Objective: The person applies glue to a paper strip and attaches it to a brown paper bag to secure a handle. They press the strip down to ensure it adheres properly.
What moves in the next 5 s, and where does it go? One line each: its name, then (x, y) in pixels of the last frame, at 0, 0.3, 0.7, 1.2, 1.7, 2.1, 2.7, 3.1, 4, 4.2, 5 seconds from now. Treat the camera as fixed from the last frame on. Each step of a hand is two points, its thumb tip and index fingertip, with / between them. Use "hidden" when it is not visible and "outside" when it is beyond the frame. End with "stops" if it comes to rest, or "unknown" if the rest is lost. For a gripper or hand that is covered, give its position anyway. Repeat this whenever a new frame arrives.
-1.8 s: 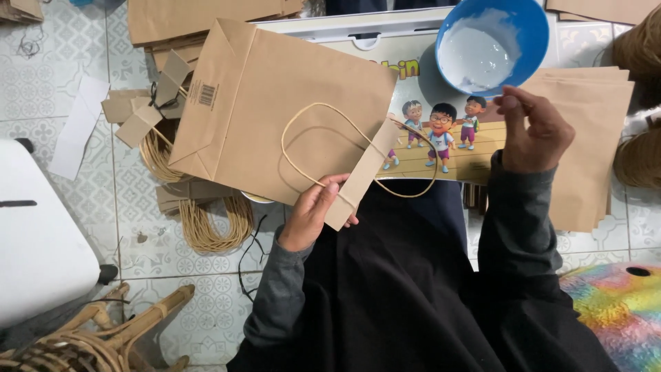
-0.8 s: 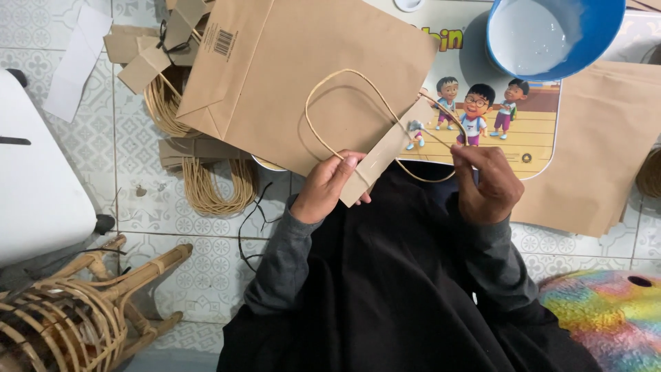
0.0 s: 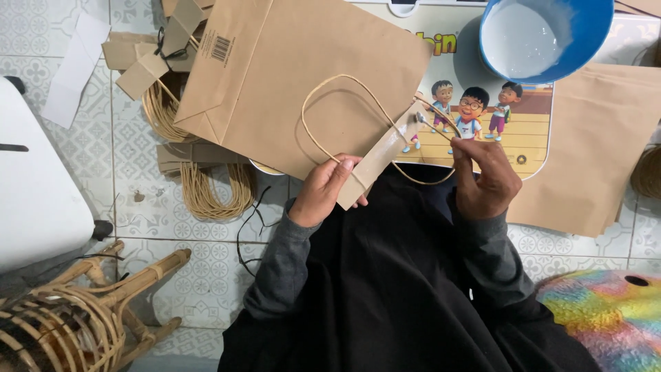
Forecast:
thin glue brush with blue tip: (442, 134) (423, 151) (423, 142) (431, 140) (434, 143) (387, 195) (413, 165) (412, 144) (420, 145) (383, 186) (366, 209)
right hand: (457, 144)/(454, 141) (442, 161)/(441, 156) (435, 150)/(433, 147) (445, 147)/(441, 145) (446, 155)/(442, 153) (411, 202)/(406, 196) (433, 175)/(432, 169) (434, 151)/(431, 145) (440, 154)/(443, 148) (405, 193)/(405, 186) (385, 226)/(375, 227)

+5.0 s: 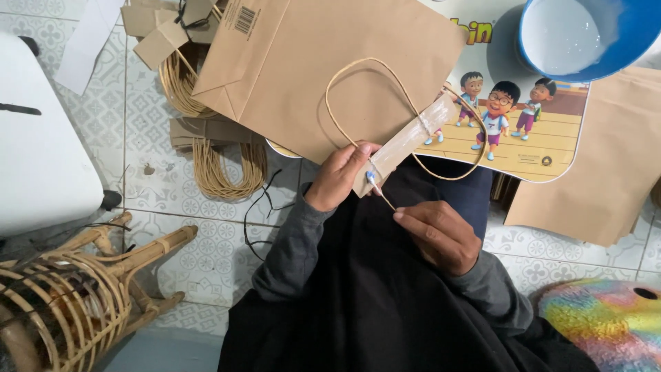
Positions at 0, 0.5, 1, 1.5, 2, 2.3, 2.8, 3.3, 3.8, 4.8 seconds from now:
twine handle with paper strip: (396, 134) (396, 135) (395, 135) (396, 135) (394, 136) (394, 137) (395, 138) (393, 139) (396, 146) (638, 289)
thin glue brush with blue tip: (386, 200) (395, 179) (378, 198) (417, 170) (408, 179) (395, 200) (429, 151) (448, 137) (610, 41) (593, 52)
left hand: (369, 145)/(386, 149) (367, 146)/(387, 150) (366, 143)/(386, 149) (366, 146)/(386, 151) (365, 143)/(386, 149) (366, 143)/(387, 148) (365, 145)/(385, 149) (363, 146)/(383, 151) (369, 151)/(390, 160) (382, 180)/(373, 134)
right hand: (404, 220)/(394, 220) (420, 193)/(420, 182) (397, 221)/(386, 215) (444, 181)/(443, 171) (415, 204)/(406, 202) (417, 215)/(411, 210) (451, 160)/(454, 153) (459, 152)/(452, 150) (630, 53)/(630, 48) outside

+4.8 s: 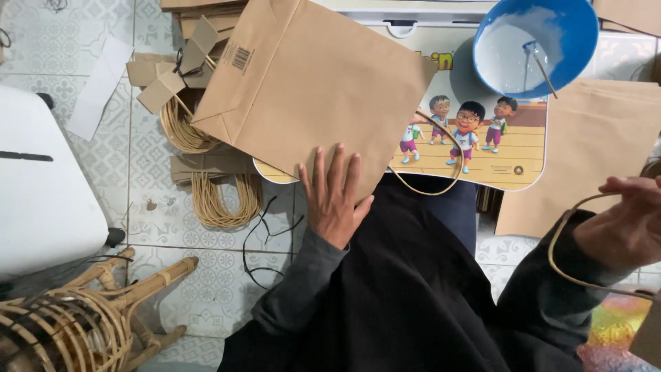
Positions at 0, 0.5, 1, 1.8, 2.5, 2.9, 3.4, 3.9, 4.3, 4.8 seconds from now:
brown paper bag with barcode: (313, 95) (334, 82) (336, 78) stops
twine handle with paper strip: (625, 284) (568, 186) (499, 221) (407, 163) (405, 166) (416, 162) stops
left hand: (371, 198)/(357, 155) (381, 182)/(380, 142) (377, 164)/(378, 138) (376, 156)/(376, 133) (372, 154)/(373, 131) (372, 153)/(374, 131) (380, 164)/(376, 137) (379, 163)/(375, 137) (373, 167)/(374, 139) (370, 168)/(375, 139)
right hand: (652, 190)/(651, 180) (620, 183)/(624, 183) (534, 211)/(536, 203) (437, 137)/(441, 128) (440, 139)/(443, 131) (440, 131)/(444, 121) (438, 143)/(436, 135) stops

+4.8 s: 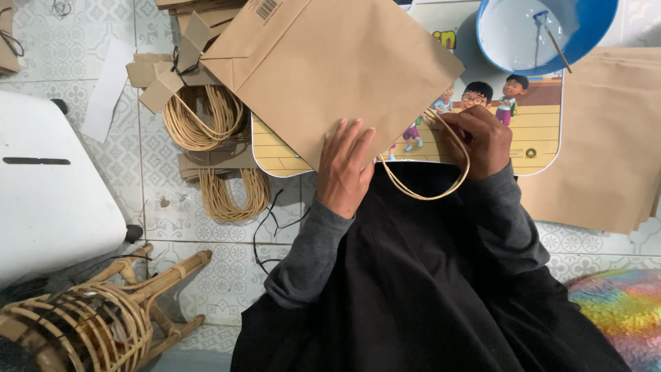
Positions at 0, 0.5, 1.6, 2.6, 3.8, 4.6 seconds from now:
brown paper bag with barcode: (332, 66) (331, 67) (332, 67) (331, 66) (330, 68) (309, 78)
twine handle with paper strip: (417, 152) (418, 152) (417, 153) (418, 153) (441, 139) (418, 161)
left hand: (369, 159)/(371, 130) (372, 159)/(372, 130) (372, 157)/(372, 130) (372, 158)/(372, 130) (370, 162)/(373, 134) (334, 158)/(331, 140)
right hand: (438, 127)/(439, 118) (441, 124)/(440, 118) (441, 124)/(440, 115) (442, 123)/(441, 115) (375, 161)/(372, 136) (430, 117)/(409, 94)

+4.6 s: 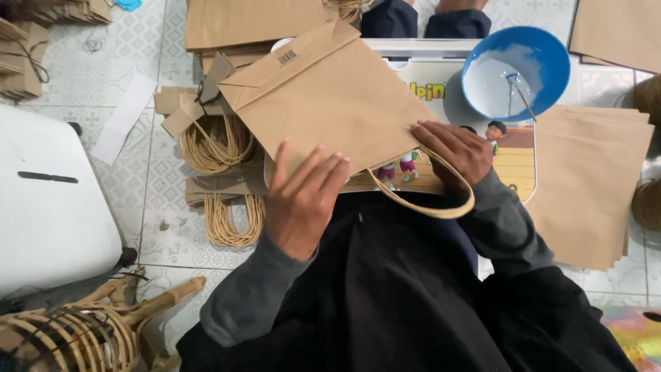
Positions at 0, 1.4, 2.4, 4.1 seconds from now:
brown paper bag with barcode: (330, 112) (339, 141) (347, 134) (292, 107)
twine handle with paper strip: (421, 184) (454, 172) (462, 169) (479, 99)
left hand: (350, 178)/(348, 162) (420, 176)/(416, 141) (430, 209)/(413, 160) (176, 182)/(162, 156)
right hand: (430, 149)/(413, 130) (397, 202)/(395, 204) (400, 197)/(401, 204) (395, 163)/(396, 170)

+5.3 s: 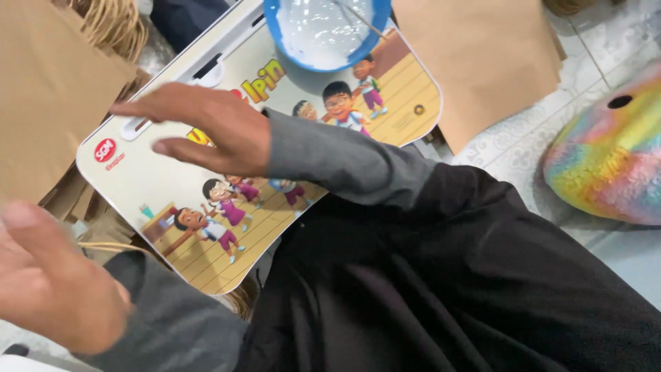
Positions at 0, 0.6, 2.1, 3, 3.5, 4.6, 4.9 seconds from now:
plain brown paper bag: (477, 57) (510, 68) (287, 138) (207, 194) stops
pair of twine handles with paper strips: hidden hidden hidden hidden (192, 304) (262, 200) (266, 186)
right hand: (159, 142)/(124, 107) (582, 121)/(601, 106) (444, 90)/(446, 87) (253, 355)/(231, 350) (233, 308)/(207, 293) (320, 300)/(292, 281) (391, 111)/(387, 92)

